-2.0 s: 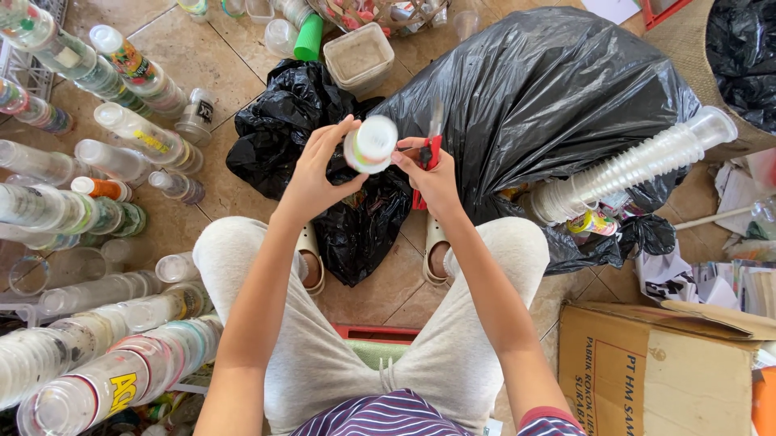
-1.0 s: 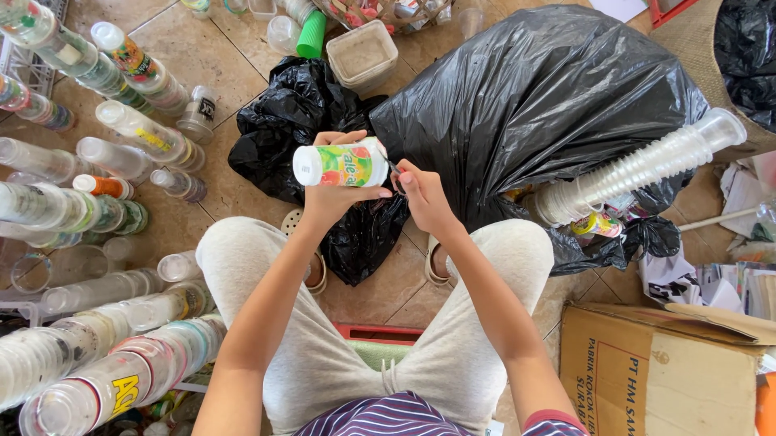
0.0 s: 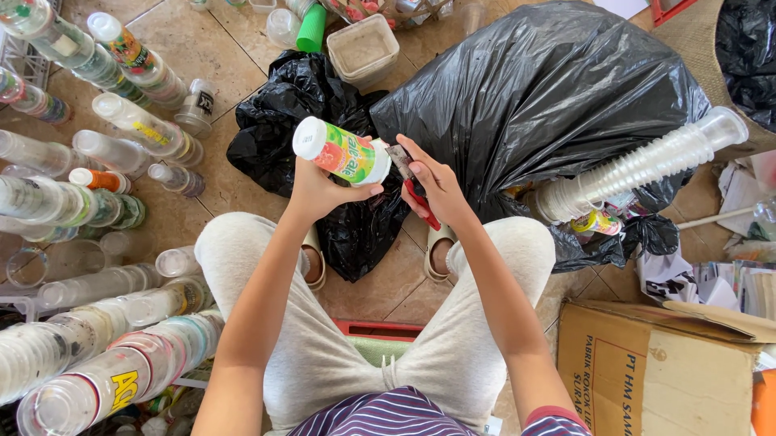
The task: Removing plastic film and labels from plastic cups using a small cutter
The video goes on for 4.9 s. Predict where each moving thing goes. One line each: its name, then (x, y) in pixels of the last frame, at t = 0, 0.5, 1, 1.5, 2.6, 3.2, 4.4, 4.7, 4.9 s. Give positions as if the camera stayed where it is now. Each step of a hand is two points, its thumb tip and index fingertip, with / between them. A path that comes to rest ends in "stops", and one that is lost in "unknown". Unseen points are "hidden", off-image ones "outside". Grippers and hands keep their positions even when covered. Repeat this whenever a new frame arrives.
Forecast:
white plastic cup with green fruit label: (343, 153) (347, 155) (353, 160) (361, 159) (360, 159) (348, 146) (382, 179) (376, 166) (351, 152)
red utility cutter: (415, 188) (419, 194) (419, 195) (423, 195) (426, 197) (429, 194) (439, 162) stops
left hand: (379, 191)/(357, 145) (382, 198)/(367, 154) (382, 201)/(366, 152) (392, 203)/(377, 158) (391, 204)/(378, 161) (383, 184)/(363, 143) (386, 166)/(378, 139) (394, 173)/(365, 143) (385, 168)/(342, 139)
right hand: (416, 163)/(397, 138) (418, 167)/(395, 148) (417, 169)/(396, 148) (421, 168)/(401, 147) (421, 172)/(400, 151) (422, 170)/(401, 147) (410, 168)/(431, 125) (408, 162)/(438, 130) (406, 163)/(431, 135)

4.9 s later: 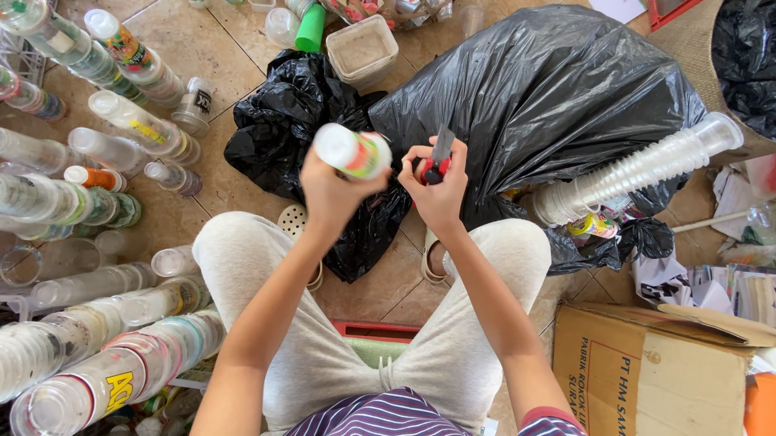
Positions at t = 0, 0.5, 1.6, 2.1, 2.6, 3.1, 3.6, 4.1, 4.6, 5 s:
white plastic cup with green fruit label: (354, 153) (331, 139) (370, 159) (342, 144) (351, 156) (349, 156) (354, 161) (360, 161) (348, 154) (365, 169)
red utility cutter: (436, 166) (421, 161) (439, 167) (416, 171) (415, 176) (411, 176) (413, 176) (415, 173) stops
left hand: (387, 170)/(346, 140) (364, 154)/(323, 114) (389, 185)/(368, 133) (383, 178)/(355, 149) (392, 188)/(366, 155) (387, 191)/(362, 160) (396, 194)/(371, 165) (397, 191)/(371, 150) (386, 182)/(348, 138) (394, 200)/(366, 150)
right hand: (408, 165)/(434, 138) (401, 159)/(421, 130) (413, 161)/(425, 139) (422, 174)/(403, 166) (403, 181)/(404, 168) (403, 183)/(403, 171) (403, 183)/(404, 171) (405, 179)/(407, 170) (413, 179)/(408, 175) (415, 175)/(410, 171)

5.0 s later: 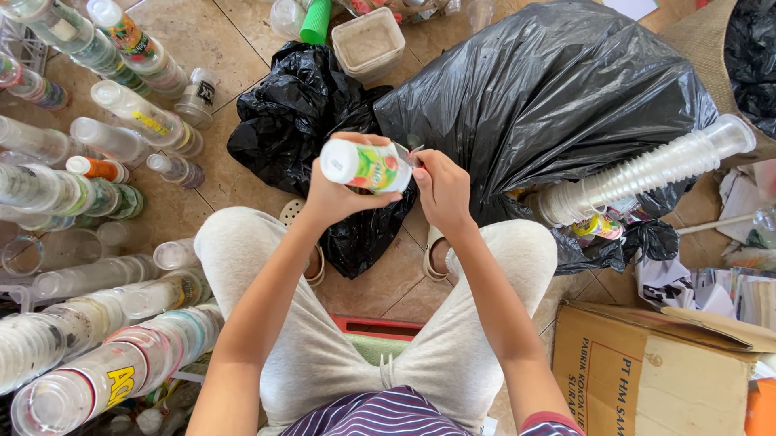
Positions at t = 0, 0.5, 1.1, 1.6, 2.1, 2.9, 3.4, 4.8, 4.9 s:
white plastic cup with green fruit label: (367, 166) (357, 157) (381, 177) (373, 166) (383, 149) (362, 150) (371, 159) stops
red utility cutter: (421, 166) (418, 171) (427, 165) (433, 164) (439, 167) (425, 173) (425, 171) (420, 173) (418, 173)
left hand: (397, 198)/(368, 146) (391, 192)/(360, 140) (402, 210)/(381, 158) (387, 185)/(379, 132) (394, 180)/(368, 132) (388, 179)/(361, 133) (399, 189)/(375, 139) (390, 184)/(366, 142) (391, 184)/(367, 143)
right hand: (418, 173)/(414, 168) (419, 175)/(411, 174) (438, 160)/(419, 163) (407, 159)/(410, 160) (416, 149)/(417, 162) (437, 172)/(423, 176) (439, 167)/(424, 180) (432, 163)/(420, 183) (431, 162)/(419, 182)

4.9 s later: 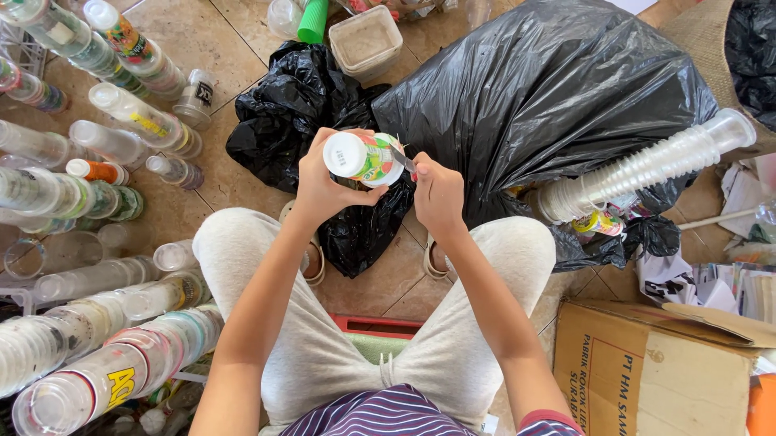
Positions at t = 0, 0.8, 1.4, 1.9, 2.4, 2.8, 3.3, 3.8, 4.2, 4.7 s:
white plastic cup with green fruit label: (366, 157) (375, 163) (371, 162) (381, 165) (349, 153) (348, 139) (361, 146) (369, 160) (376, 156) (371, 160)
red utility cutter: (415, 171) (416, 160) (418, 155) (425, 155) (405, 159) (411, 147) (411, 144) (417, 149) (410, 149) (401, 162)
left hand: (387, 183)/(363, 142) (388, 192)/(371, 149) (374, 178)/(371, 140) (395, 182)/(372, 147) (378, 158)/(349, 131) (363, 147)/(335, 118) (373, 157)/(351, 124) (379, 164)/(359, 139) (380, 166)/(367, 140) (379, 184)/(362, 142)
right hand: (427, 160)/(416, 181) (433, 146)/(420, 174) (397, 148)/(395, 157) (409, 137)/(403, 150) (381, 145)/(388, 136) (392, 126)/(383, 126) (386, 133)/(383, 132) (396, 143)/(394, 141) (387, 139)/(385, 139) (382, 144)/(377, 150)

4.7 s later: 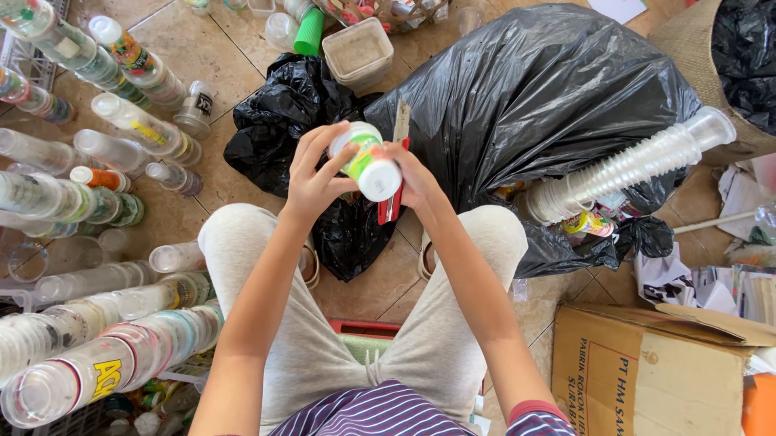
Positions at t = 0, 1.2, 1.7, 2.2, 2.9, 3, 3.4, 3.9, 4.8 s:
white plastic cup with green fruit label: (366, 160) (352, 153) (353, 147) (339, 141) (342, 149) (338, 143) (357, 155) (338, 142) (351, 149)
red utility cutter: (395, 162) (417, 153) (413, 153) (395, 169) (406, 170) (406, 171) (411, 170) (406, 172) (406, 177)
left hand: (372, 182)/(356, 142) (363, 170)/(346, 125) (360, 176)/(346, 129) (369, 169)/(332, 121) (370, 178)/(324, 122) (364, 174)/(317, 118) (378, 190)/(337, 117) (363, 174)/(315, 103) (373, 178)/(330, 109)
right hand: (377, 145)/(372, 151) (389, 141)/(386, 145) (387, 147)/(384, 153) (386, 172)/(388, 174) (397, 158)/(402, 176) (396, 158)/(400, 178) (402, 151)/(404, 177) (396, 154)/(404, 181) (401, 151)/(402, 192)

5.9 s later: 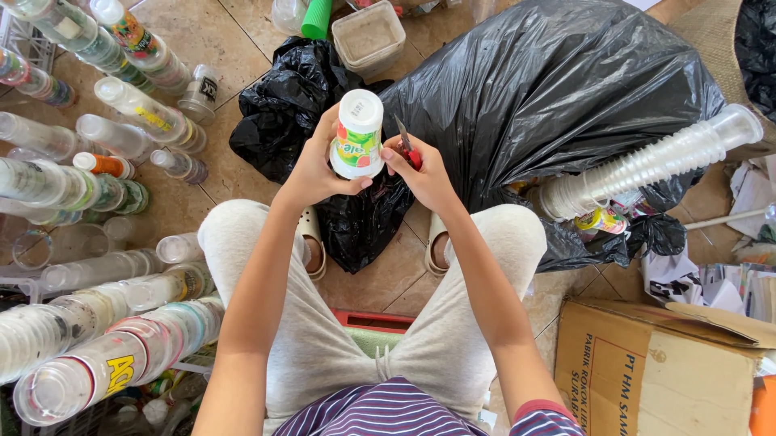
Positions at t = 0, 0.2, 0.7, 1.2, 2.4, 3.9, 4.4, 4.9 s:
white plastic cup with green fruit label: (359, 136) (363, 140) (346, 131) (319, 111) (354, 125) (355, 133) (361, 141) (371, 150)
red utility cutter: (410, 153) (407, 152) (420, 141) (390, 141) (421, 167) (430, 169) (436, 165) (441, 163)
left hand: (370, 185)/(348, 100) (372, 187)/(354, 106) (359, 184)/(343, 107) (345, 162)/(318, 91) (396, 171)/(373, 140) (379, 154)/(338, 120) (380, 164)/(343, 128) (386, 177)/(359, 135)
right hand: (380, 152)/(379, 155) (383, 149)/(382, 160) (395, 136)/(393, 146) (384, 149)/(378, 131) (395, 139)/(400, 138) (423, 145)/(424, 175) (429, 142)/(436, 177) (431, 138)/(437, 175)

